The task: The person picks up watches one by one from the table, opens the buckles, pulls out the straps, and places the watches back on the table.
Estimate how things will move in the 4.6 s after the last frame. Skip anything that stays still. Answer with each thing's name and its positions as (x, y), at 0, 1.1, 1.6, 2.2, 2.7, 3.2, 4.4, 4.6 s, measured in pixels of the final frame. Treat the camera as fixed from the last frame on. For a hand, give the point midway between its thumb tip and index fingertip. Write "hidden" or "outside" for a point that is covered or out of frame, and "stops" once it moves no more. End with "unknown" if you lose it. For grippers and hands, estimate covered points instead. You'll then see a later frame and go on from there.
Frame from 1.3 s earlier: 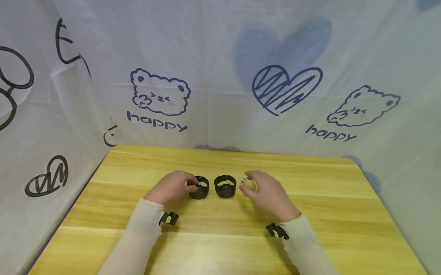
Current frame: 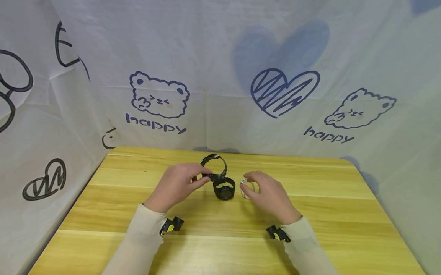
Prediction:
black wristwatch: (214, 170) (226, 173) (225, 175) (226, 179) (226, 179) (228, 183) stops
left hand: (210, 175) (219, 179) (215, 167) (216, 175) (218, 177) (223, 180) (223, 183) (224, 184)
right hand: (239, 178) (233, 175) (234, 179) (231, 180) (229, 177) (231, 182) stops

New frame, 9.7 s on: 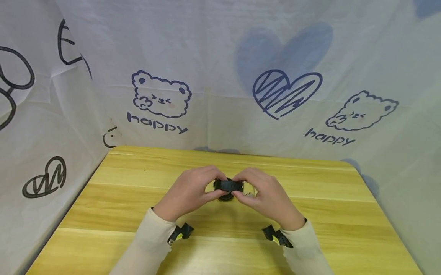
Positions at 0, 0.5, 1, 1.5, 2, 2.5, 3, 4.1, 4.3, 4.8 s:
black wristwatch: (229, 186) (228, 184) (228, 184) (228, 186) (227, 187) (225, 187) (226, 188) (226, 190) (227, 190) (223, 194)

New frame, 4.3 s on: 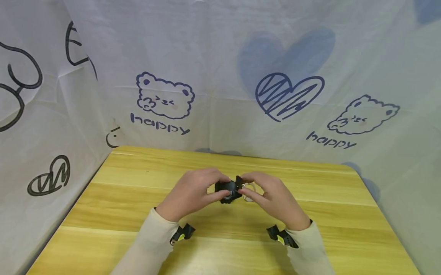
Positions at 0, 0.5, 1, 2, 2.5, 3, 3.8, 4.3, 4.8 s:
right hand: (237, 184) (231, 191) (230, 191) (233, 188) (234, 186) (234, 187) (234, 190) stops

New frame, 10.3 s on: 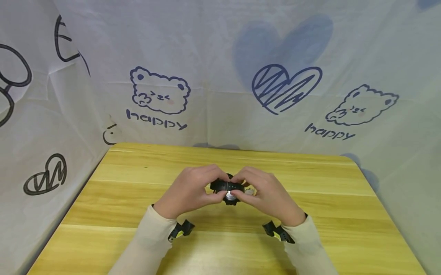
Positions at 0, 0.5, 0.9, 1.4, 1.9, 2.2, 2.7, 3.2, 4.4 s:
black wristwatch: (229, 192) (231, 187) (226, 190) (229, 193) (230, 194) (231, 194) (227, 190) (218, 193) (196, 185)
left hand: (225, 184) (220, 180) (224, 182) (228, 184) (227, 185) (227, 185) (221, 177) (212, 170) (188, 167)
right hand: (229, 186) (234, 184) (229, 183) (229, 185) (229, 185) (230, 186) (235, 179) (228, 170) (210, 167)

